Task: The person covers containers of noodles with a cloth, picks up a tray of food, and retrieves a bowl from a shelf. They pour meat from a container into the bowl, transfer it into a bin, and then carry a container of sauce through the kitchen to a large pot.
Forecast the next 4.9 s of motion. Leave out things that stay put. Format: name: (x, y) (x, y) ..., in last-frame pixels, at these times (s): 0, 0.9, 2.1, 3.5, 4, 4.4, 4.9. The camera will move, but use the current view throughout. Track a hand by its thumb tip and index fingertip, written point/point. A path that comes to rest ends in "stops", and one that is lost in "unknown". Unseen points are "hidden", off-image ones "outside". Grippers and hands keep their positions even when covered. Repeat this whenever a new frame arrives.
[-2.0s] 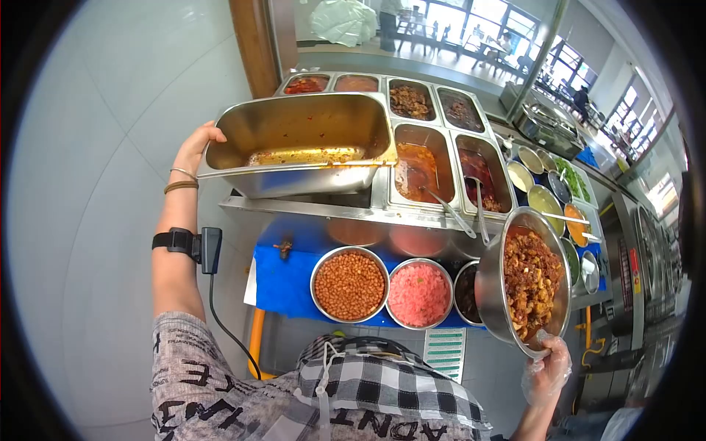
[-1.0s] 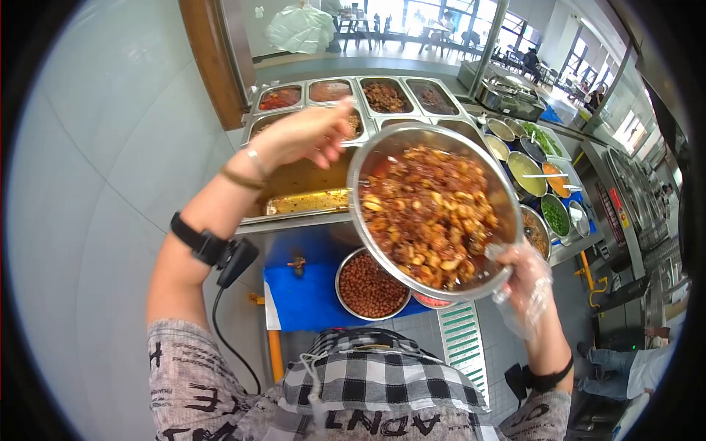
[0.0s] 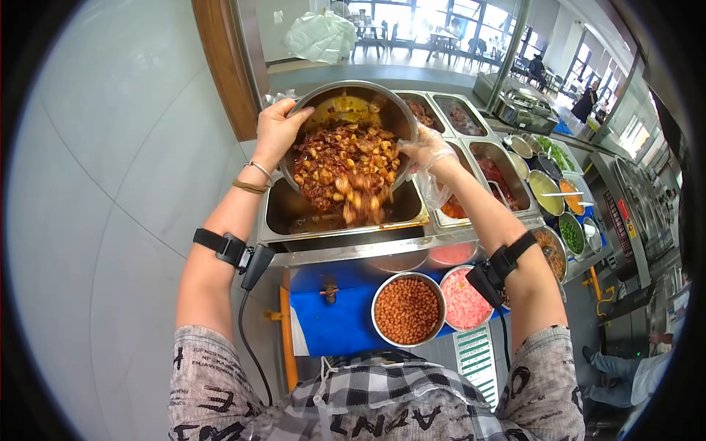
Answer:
round steel mixing bowl: (349, 143) (349, 142) (351, 148) (281, 154) (361, 130) (587, 242) (604, 291)
steel ladle: (477, 215) (477, 215) (489, 208) (420, 227) (484, 225) hidden hidden
left hand: (309, 110)/(304, 114) (283, 146)/(273, 157) (277, 148)/(267, 164) (234, 191)/(231, 181) (294, 163)/(291, 161) (550, 265)/(558, 245) (587, 292)/(587, 284)
right hand: (401, 146)/(400, 126) (458, 183)/(458, 159) (510, 248)/(511, 243) (449, 258)/(448, 260) (518, 245)/(521, 226) (534, 392)/(537, 383) (562, 383)/(562, 379)

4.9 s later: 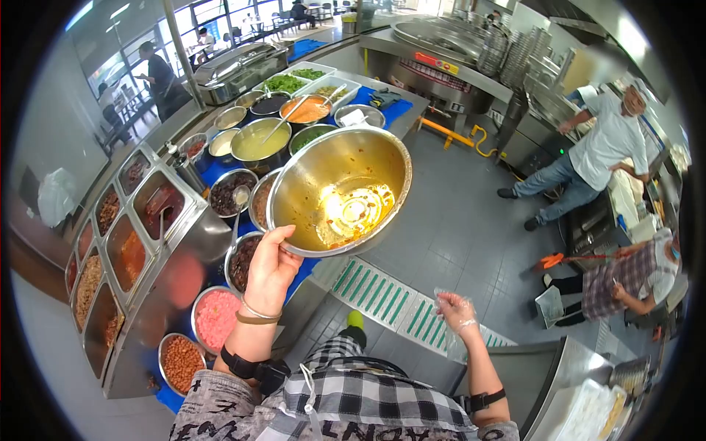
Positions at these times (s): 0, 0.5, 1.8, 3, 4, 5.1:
round steel mixing bowl: (340, 192) (326, 113) (398, 80) (389, 101) stops
steel ladle: (107, 304) (107, 304) (107, 304) (107, 304) (107, 304) (90, 309)
gray and yellow cloth: (383, 98) (383, 98) (432, 89) (414, 97) (184, 407) (120, 350)
left hand: (290, 229)/(289, 218) (294, 142)/(290, 136) (399, 94)/(396, 95) (382, 100)/(391, 101) (168, 408)/(164, 402) (119, 340)/(116, 345)
right hand: (442, 304)/(439, 298) (426, 162)/(424, 162) (442, 86)/(435, 85) (414, 73)/(403, 78) (225, 322)/(195, 310) (77, 289)/(83, 285)

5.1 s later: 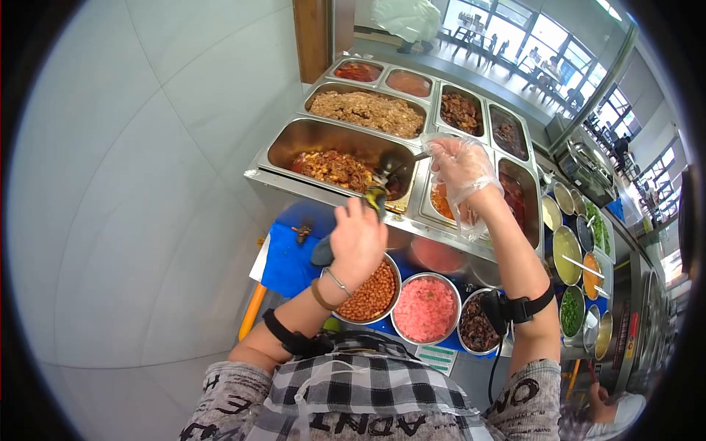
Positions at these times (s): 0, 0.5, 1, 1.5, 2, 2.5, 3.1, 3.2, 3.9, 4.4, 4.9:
steel ladle: (402, 165) (363, 181) (363, 181) (363, 181) (351, 175) (334, 148) (348, 183) (354, 188) stops
gray and yellow cloth: (359, 218) (409, 272) (380, 207) (445, 202) (463, 163) (428, 168) (417, 222) (409, 222) (462, 253) (462, 311) (385, 285)
left hand: (381, 223)/(368, 217) (421, 236)/(430, 239) (342, 168)/(370, 161) (398, 259)/(401, 242) (295, 170)/(299, 169) (301, 138)/(295, 139) (328, 211)/(320, 206) (336, 220)/(329, 213) (306, 183)/(320, 194) (338, 269)/(350, 253) (357, 273)/(355, 262)
right hand: (433, 148)/(433, 149) (399, 156)/(391, 108) (434, 238)/(428, 229) (451, 204)/(454, 181) (468, 149)/(465, 140) (410, 163)/(418, 153) (421, 237)/(421, 218) (419, 241)/(419, 223) (466, 266)/(472, 250) (472, 319)/(466, 282) (396, 276)/(382, 259)

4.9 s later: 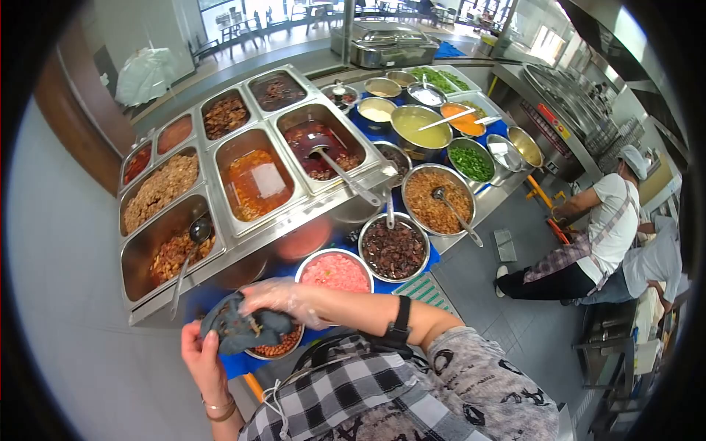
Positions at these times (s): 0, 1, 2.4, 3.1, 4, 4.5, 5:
gray and yellow cloth: (245, 324) (215, 336) (219, 341) stops
small square steel pan of red sauce: (137, 163) (137, 163) (137, 163) (136, 162) (139, 161) (136, 160) (121, 145)
left hand: (218, 335)/(211, 329) (232, 354)/(231, 352) (118, 176)/(118, 177) (123, 175)/(122, 178) (123, 171)/(124, 174) (123, 171)/(122, 172) (106, 152)/(107, 154)
right hand: (245, 310)/(235, 302) (218, 376)/(220, 371) (173, 292)/(183, 282) (144, 236)/(153, 229) (156, 156)/(160, 155) (149, 151)/(151, 148) (137, 135)/(136, 138)

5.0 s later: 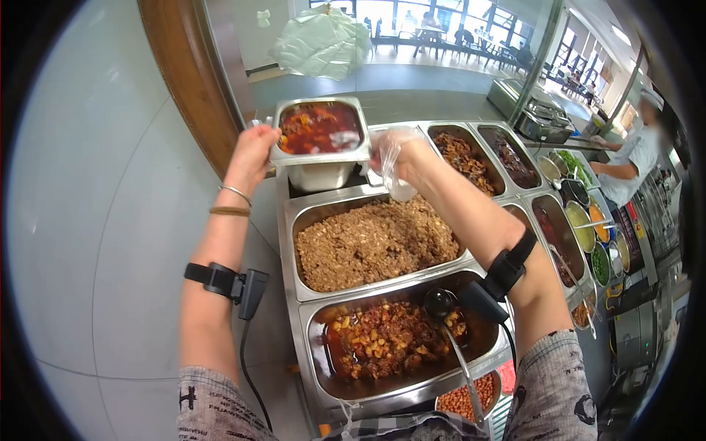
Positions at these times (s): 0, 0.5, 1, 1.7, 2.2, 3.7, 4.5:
small square steel pan of red sauce: (320, 132) (481, 95) (648, 338) (638, 326) (635, 298) hidden hidden
left hand: (279, 130)/(279, 133) (385, 11)/(389, 22) (651, 316)/(646, 313) (637, 322)/(636, 319) (634, 294)/(634, 292) unknown
right hand: (369, 137)/(368, 141) (571, 105)/(574, 114) unknown

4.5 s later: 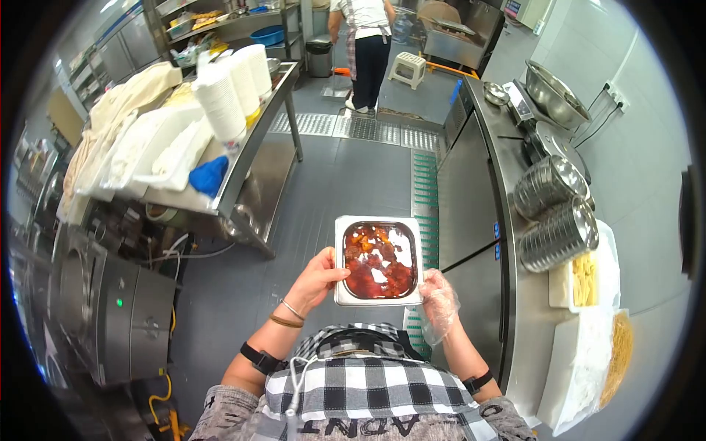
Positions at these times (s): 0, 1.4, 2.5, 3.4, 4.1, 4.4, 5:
small square steel pan of red sauce: (378, 260) (428, 53) (434, 17) (388, 4) outside outside outside
left hand: (350, 269)/(338, 262) (417, 47)/(414, 47) (427, 14)/(425, 14) (386, 2)/(383, 2) outside outside outside
right hand: (419, 287)/(422, 281) (446, 61)/(444, 63) (446, 21)/(445, 23) (396, 7)/(396, 8) outside outside outside

